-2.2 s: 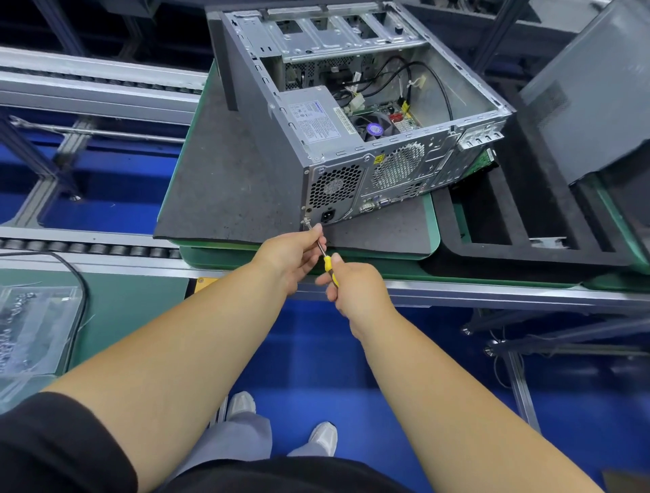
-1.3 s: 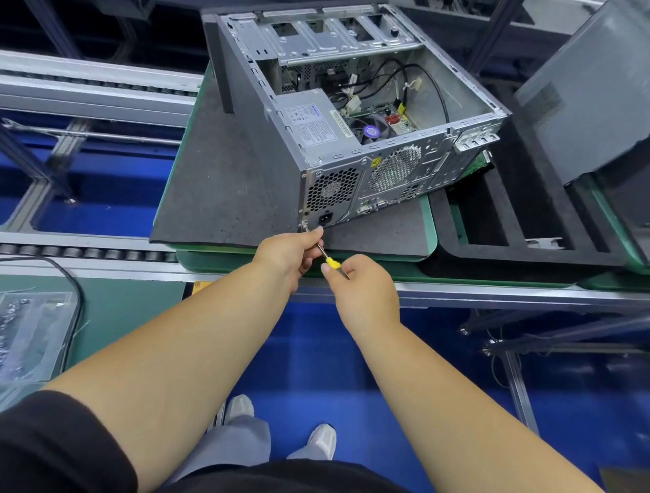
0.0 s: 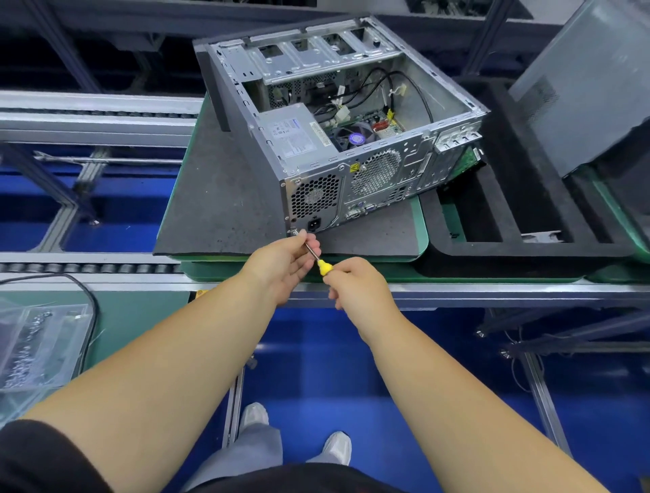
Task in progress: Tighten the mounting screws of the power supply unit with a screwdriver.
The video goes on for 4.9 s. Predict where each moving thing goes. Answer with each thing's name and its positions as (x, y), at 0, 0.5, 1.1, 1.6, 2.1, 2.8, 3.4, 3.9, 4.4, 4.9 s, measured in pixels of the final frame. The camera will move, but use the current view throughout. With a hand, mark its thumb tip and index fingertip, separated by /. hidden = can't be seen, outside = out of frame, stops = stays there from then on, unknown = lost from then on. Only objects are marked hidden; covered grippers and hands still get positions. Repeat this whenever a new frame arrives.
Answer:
yellow and black screwdriver: (324, 267) (475, 219) (540, 183) (512, 190) (487, 203) (516, 171) (592, 126) (598, 125) (574, 109) (455, 98)
small metal screw: hidden hidden hidden hidden hidden (494, 194) (535, 154) (533, 154) (510, 125) (399, 66)
left hand: (305, 233)/(313, 238) (381, 216)/(393, 223) (444, 185)/(459, 185) (449, 188)/(463, 187) (443, 194)/(454, 192) (451, 191)/(458, 191) (526, 158)/(532, 156) (515, 160)/(520, 157) (483, 128)/(495, 127) (414, 67)/(413, 41)
right hand: (329, 274)/(327, 280) (498, 227)/(489, 228) (562, 178)/(554, 179) (524, 176)/(522, 188) (481, 195)/(488, 202) (522, 150)/(526, 169) (618, 99)/(610, 123) (625, 100)/(613, 119) (591, 105)/(590, 104) (468, 106)/(466, 100)

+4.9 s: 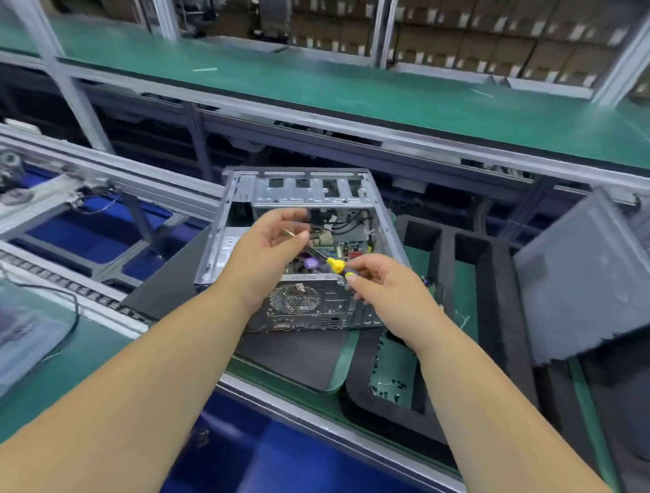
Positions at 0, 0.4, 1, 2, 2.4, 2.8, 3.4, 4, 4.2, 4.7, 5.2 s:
yellow and black screwdriver: (335, 264) (317, 257) (307, 282) (249, 399) (221, 433) (221, 428) (220, 419) stops
open computer case with power supply: (300, 249) (298, 247) (292, 269) (279, 306) stops
small metal screw: (285, 231) (292, 220) (293, 237) (254, 335) (230, 376) stops
left hand: (305, 232)/(308, 215) (245, 263)/(252, 239) (233, 285)/(252, 254) (160, 351)/(149, 351) (216, 382)/(222, 386) (232, 377)/(234, 384) (236, 371)/(239, 375) (237, 373)/(240, 378) (238, 374)/(240, 378) (238, 381)/(239, 389) (245, 380)/(232, 392)
right hand: (349, 273)/(342, 268) (323, 265)/(321, 267) (309, 291)/(313, 290) (249, 418)/(242, 410) (220, 448)/(212, 443) (219, 441)/(219, 435) (220, 433)/(212, 428) (228, 428)/(193, 434) (213, 421)/(202, 439) (230, 424)/(192, 433) (227, 421)/(193, 432)

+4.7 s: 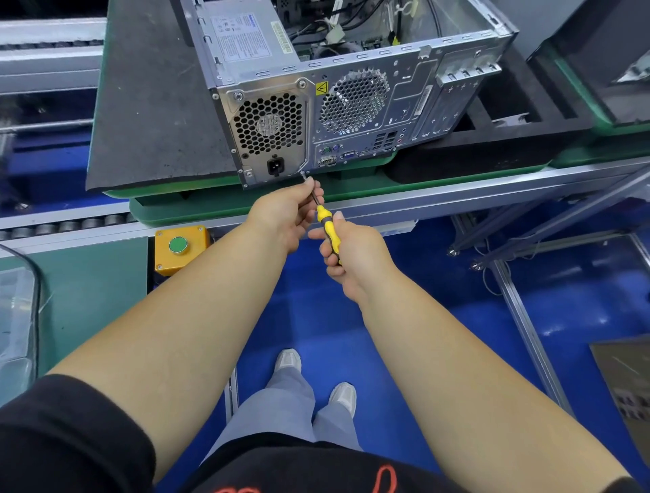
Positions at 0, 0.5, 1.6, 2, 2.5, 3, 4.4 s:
right hand: (336, 214)/(310, 238) (331, 214)/(307, 240) (328, 208)/(307, 237) (325, 217)/(309, 234) (326, 208)/(315, 234) (317, 209)/(313, 237) (314, 209)/(298, 222)

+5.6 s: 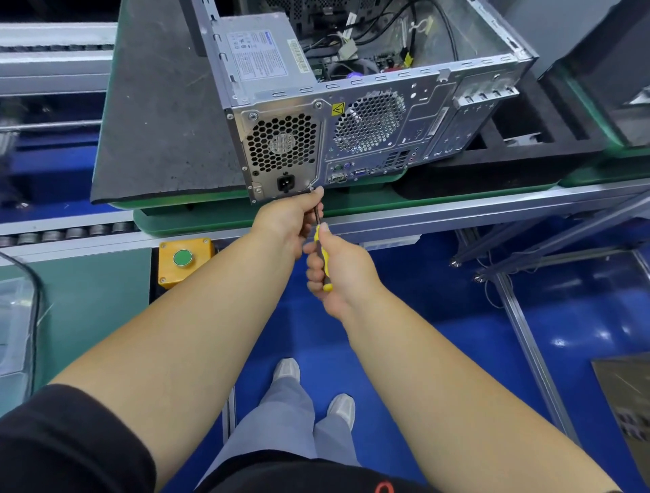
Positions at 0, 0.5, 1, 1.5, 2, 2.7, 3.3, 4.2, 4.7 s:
yellow and black screwdriver: (319, 235) (322, 231) (328, 233) (330, 233) (326, 233) (363, 201) (498, 88) (510, 41) (446, 16)
open computer case with power supply: (350, 72) (350, 72) (350, 72) (350, 72) (350, 72) (350, 72) (350, 72) (325, 53) (283, 27)
left hand: (324, 191)/(319, 203) (319, 191)/(324, 198) (321, 195)/(322, 201) (324, 193)/(322, 202) (327, 193)/(318, 203) (324, 176)/(333, 195) (431, 19)/(438, 25) (338, 43)/(289, 32) (277, 9)/outside
right hand: (321, 226)/(308, 251) (320, 231)/(311, 256) (320, 229)/(326, 259) (322, 232)/(333, 263) (326, 225)/(317, 253) (363, 200)/(360, 230) (472, 91)/(481, 103) (466, 41)/(491, 39) (406, 12)/(443, 10)

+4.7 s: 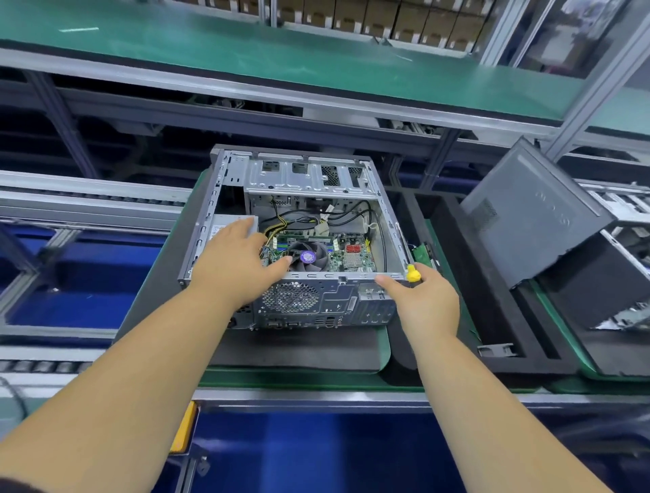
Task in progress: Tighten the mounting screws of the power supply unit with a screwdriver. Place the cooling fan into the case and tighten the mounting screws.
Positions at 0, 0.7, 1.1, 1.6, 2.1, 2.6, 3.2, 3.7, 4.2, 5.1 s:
yellow and black screwdriver: (412, 272) (407, 259) (444, 270) (504, 280) (507, 297) (510, 296) stops
open computer case with power supply: (300, 236) (287, 225) stops
black square cooling fan: (498, 351) (498, 351) (498, 351) (498, 351) (498, 351) (498, 351) (495, 350) (505, 324) (529, 256) (333, 180)
left hand: (288, 256)/(264, 235) (280, 228)/(275, 210) (356, 247)/(362, 232) (460, 265)/(466, 252) (457, 276)/(463, 265) (460, 275)/(466, 266) (458, 291)/(464, 280) (500, 327)/(492, 296) (506, 257)/(502, 240) (307, 173)/(316, 162)
right hand: (382, 269)/(413, 263) (389, 257)/(396, 268) (439, 274)/(442, 278) (503, 283)/(509, 291) (507, 300)/(516, 306) (510, 295)/(518, 294) (488, 342)/(484, 339) (500, 311)/(499, 313) (542, 223)/(525, 237) (377, 168)/(374, 178)

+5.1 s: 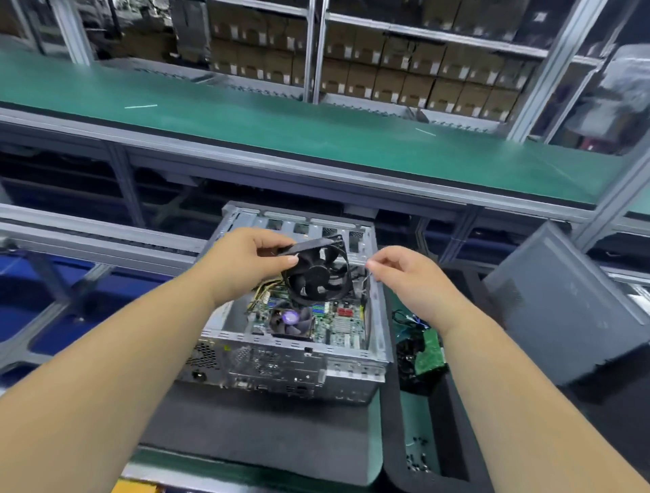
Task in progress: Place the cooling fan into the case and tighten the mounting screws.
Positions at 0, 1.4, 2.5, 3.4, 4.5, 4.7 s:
black square cooling fan: (318, 272) (293, 261) (278, 242) (277, 262) (276, 262) (273, 265)
left hand: (295, 260)/(303, 252) (272, 271)/(282, 250) (258, 265)/(266, 232) (262, 280)/(271, 250) (265, 276)/(268, 276) (263, 270)/(267, 274)
right hand: (369, 260)/(366, 268) (334, 288)/(330, 273) (347, 264)/(343, 239) (321, 255)/(305, 245) (289, 304)/(298, 274) (298, 289)/(302, 266)

